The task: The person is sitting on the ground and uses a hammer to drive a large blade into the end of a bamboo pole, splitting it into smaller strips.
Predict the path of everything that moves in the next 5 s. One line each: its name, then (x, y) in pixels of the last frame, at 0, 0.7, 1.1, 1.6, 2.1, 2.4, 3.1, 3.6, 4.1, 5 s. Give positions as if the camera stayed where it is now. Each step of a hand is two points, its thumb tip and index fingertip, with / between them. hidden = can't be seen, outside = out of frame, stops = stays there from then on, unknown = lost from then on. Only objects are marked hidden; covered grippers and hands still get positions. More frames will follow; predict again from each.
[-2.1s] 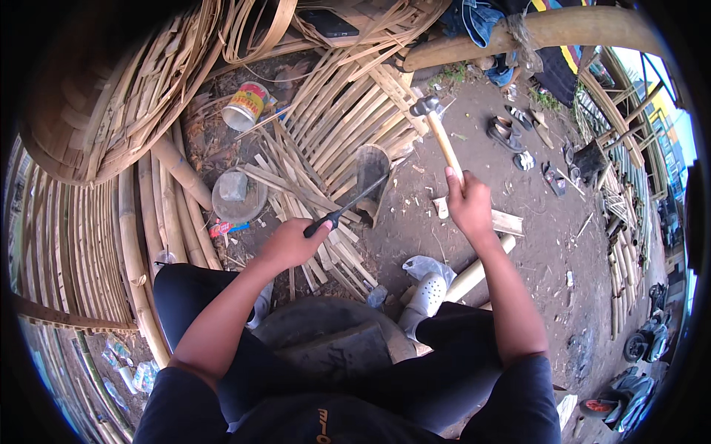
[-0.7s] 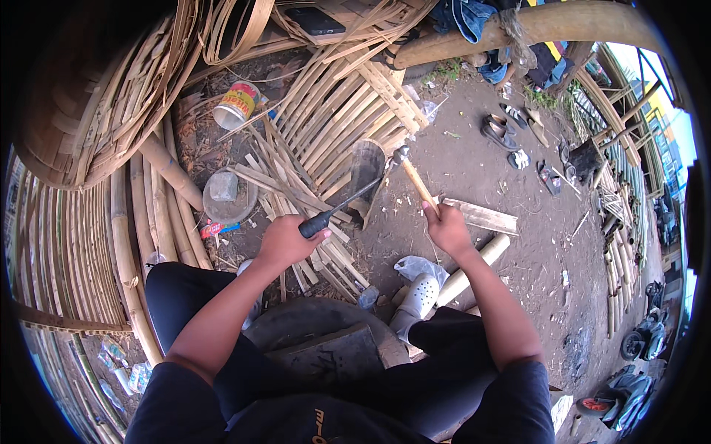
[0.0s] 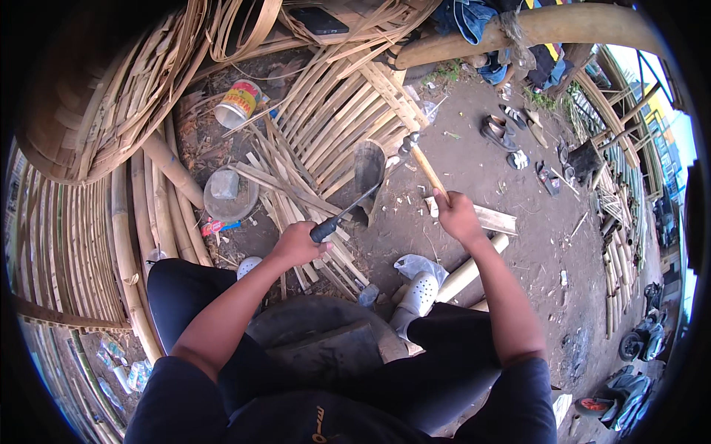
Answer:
hammer with wooden handle: (427, 169) (477, 113) (407, 220) (490, 181) (546, 143) (427, 217) (407, 230) (418, 210) (525, 173) (539, 152)
machete with black handle: (353, 205) (349, 194) (342, 183) (363, 199) (362, 209) (360, 209) (339, 197) (360, 221) stops
half-round bamboo section: (369, 178) (362, 165) (352, 158) (388, 170) (387, 175) (383, 174) (344, 163) (387, 178) (376, 174) (375, 171)
left hand: (331, 245)/(315, 243) (328, 229)/(315, 231) (325, 221)/(317, 225) (326, 231)/(321, 228) (332, 239)/(328, 236) (328, 237)/(324, 235) (319, 231)/(311, 235) (326, 246)/(323, 243) stops
right hand: (437, 193)/(445, 210) (472, 150)/(471, 168) (419, 224)/(428, 233) (465, 193)/(458, 203) (515, 166)/(502, 181) (429, 232)/(432, 245) (417, 238)/(423, 247) (426, 222)/(426, 231) (484, 187)/(473, 201) (408, 268)/(411, 274)

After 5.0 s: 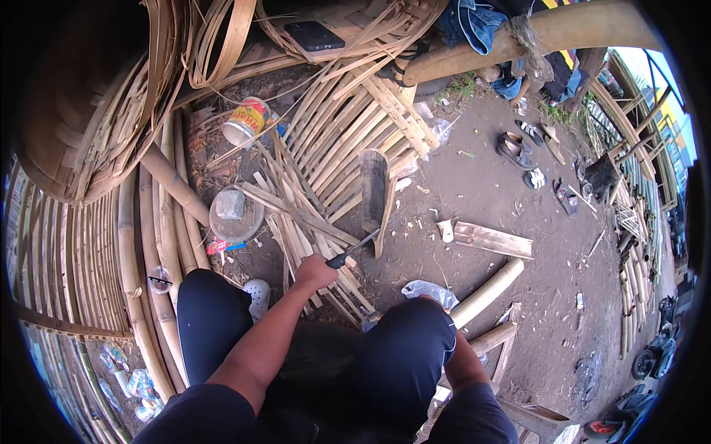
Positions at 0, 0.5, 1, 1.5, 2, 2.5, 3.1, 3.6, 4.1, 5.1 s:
hammer with wooden handle: (551, 171) (559, 157) (425, 255) (429, 228) (557, 169) (444, 242) (434, 259) (580, 201) (452, 239) (458, 251)
machete with black handle: (357, 246) (361, 247) (351, 236) (360, 249) (359, 262) (359, 258) (371, 263) (364, 264) (377, 261) (386, 259)
half-round bamboo section: (374, 194) (383, 195) (349, 183) (378, 193) (383, 215) (372, 209) (396, 217) (373, 220) (411, 217) (420, 209)
narrow bamboo strip: hidden hidden hidden hidden hidden hidden hidden hidden (423, 237) (436, 224)
left hand: (325, 272)/(322, 269) (329, 277)/(326, 276) (329, 269)/(324, 272) (329, 278)/(326, 276) (329, 286)/(325, 282) (334, 286)/(330, 284) (342, 287)/(337, 286) (342, 290)/(333, 289) (364, 289)/(346, 287) (362, 282)/(356, 288)
right hand: (412, 293)/(416, 299) (537, 192)/(520, 205) (433, 272)/(437, 284) (435, 248)/(434, 256) (530, 201)/(517, 211) (444, 262)/(443, 275) (430, 275)/(430, 287) (546, 220)/(530, 222) (449, 257)/(450, 271) (455, 273)/(448, 290)

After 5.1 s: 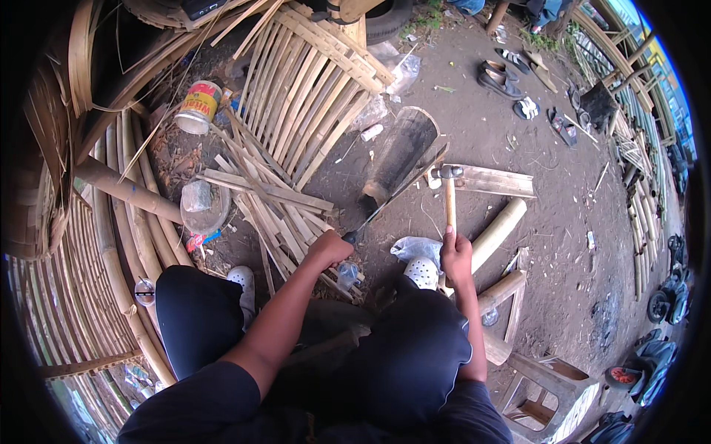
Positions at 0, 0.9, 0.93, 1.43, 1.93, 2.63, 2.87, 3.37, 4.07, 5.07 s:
hammer with wooden handle: (450, 202) (495, 160) (509, 165) (428, 205) (493, 148) (415, 203) (408, 213) (400, 255) (409, 208) (428, 197)
machete with black handle: (368, 221) (359, 227) (358, 227) (369, 223) (364, 226) (357, 228) (361, 231) (358, 230) (365, 240) (354, 230)
half-round bamboo section: (399, 158) (386, 160) (386, 160) (397, 157) (395, 169) (366, 168) (382, 178) (365, 174) (411, 239) (329, 178)
narrow bamboo strip: (420, 173) (407, 179) (405, 179) (418, 174) (415, 190) (391, 190) (402, 202) (388, 197) (392, 225) hidden
right hand: (448, 228)/(444, 249) (478, 193)/(469, 207) (486, 194)/(472, 207) (428, 224)/(432, 238) (479, 180)/(470, 195) (418, 223)/(422, 237) (413, 223)/(420, 232) (409, 264)/(421, 267) (414, 228)/(416, 237) (422, 214)/(423, 223)

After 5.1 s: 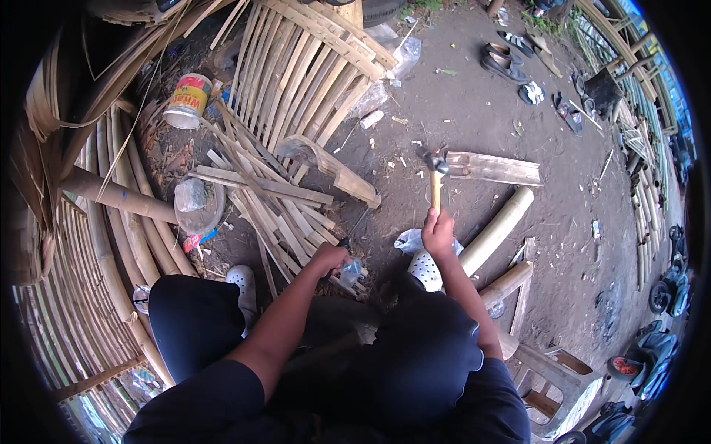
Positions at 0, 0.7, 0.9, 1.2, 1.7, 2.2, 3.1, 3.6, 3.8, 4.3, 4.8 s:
hammer with wooden handle: (435, 190) (406, 207) (421, 186) (426, 232) (467, 208) (442, 130) (261, 118) (221, 227) (225, 239) (239, 255) (220, 254)
machete with black handle: (358, 224) (355, 239) (372, 217) (367, 224) (370, 216) (236, 184) (139, 232) (191, 186) (196, 196) (206, 213) (182, 219)
half-round bamboo section: (330, 171) (363, 211) (312, 240) stops
narrow bamboo strip: hidden (419, 257) (419, 257) (413, 260) (459, 258) (444, 241) (210, 159) stops
left hand: (348, 258)/(344, 262) (351, 259)/(349, 261) (348, 258)/(347, 262) (353, 266)/(347, 269) (363, 255)/(355, 259) (215, 242)/(195, 247) (149, 247)/(144, 256) (211, 222)/(212, 225) (224, 224)/(224, 226) (237, 246)/(236, 241) (216, 243)/(215, 242)
right hand: (429, 208)/(430, 217) (413, 220)/(420, 230) (426, 208)/(429, 224) (417, 262)/(438, 266) (455, 260)/(470, 249) (467, 240)/(485, 211) (245, 135)/(266, 137) (219, 250)/(219, 246) (223, 258)/(217, 248) (154, 392)/(127, 355) (293, 172)/(305, 171)

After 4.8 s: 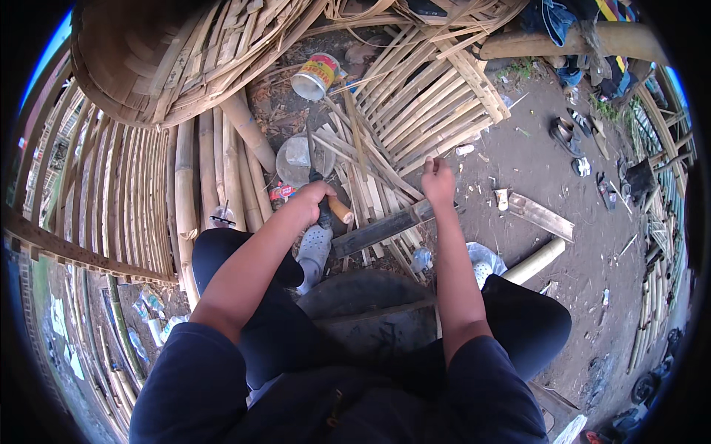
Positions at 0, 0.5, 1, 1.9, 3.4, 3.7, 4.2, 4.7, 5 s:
hammer with wooden handle: (333, 203) (332, 199) (352, 196) (361, 169) (327, 147) (316, 153) (296, 175) (297, 184) (298, 209)
machete with black handle: (311, 161) (317, 165) (342, 157) (346, 143) (317, 167) (288, 149) (273, 175) (268, 146) (300, 132)
half-round bamboo section: (387, 228) (387, 228) (399, 223) (401, 215) (350, 214) (342, 196) (351, 188) (346, 168) (342, 160)
left hand: (335, 193)/(333, 192) (339, 182)/(338, 183) (361, 178)/(362, 181) (368, 154)/(371, 160) (317, 140)/(322, 141) (311, 141)/(314, 145) (292, 167)/(295, 170) (295, 163)/(297, 164) (310, 190)/(304, 185)
right hand: (427, 161)/(430, 165) (406, 234)/(402, 241) (379, 246)/(382, 224) (379, 225)/(375, 207) (368, 229)/(358, 191) (346, 218)/(353, 180) (350, 210)/(363, 177) (331, 191)/(359, 165) (329, 183)/(357, 162)

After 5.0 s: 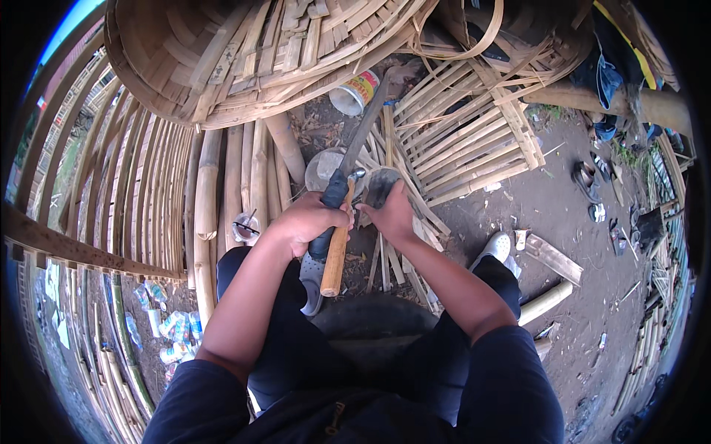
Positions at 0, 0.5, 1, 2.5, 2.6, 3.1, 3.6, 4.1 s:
hammer with wooden handle: (339, 239) (344, 262) (361, 266) (432, 243) (443, 233) (426, 177) (417, 169) (418, 168)
machete with black handle: (350, 159) (367, 179) (374, 195) (373, 190) (373, 191) (375, 194) (372, 195) (366, 196)
left hand: (354, 221)/(347, 215) (355, 243)/(352, 236) (367, 248)/(363, 244) (377, 233)/(372, 233) (373, 226)/(370, 226) (359, 216)/(365, 232) (362, 219)/(362, 236) (357, 216)/(359, 234)
right hand: (362, 208)/(394, 191) (369, 201)/(396, 186) (370, 202)/(395, 186) (427, 217)/(422, 219) (436, 206)/(432, 213) (405, 181)/(419, 182) (398, 173)/(411, 182) (399, 172)/(412, 181)

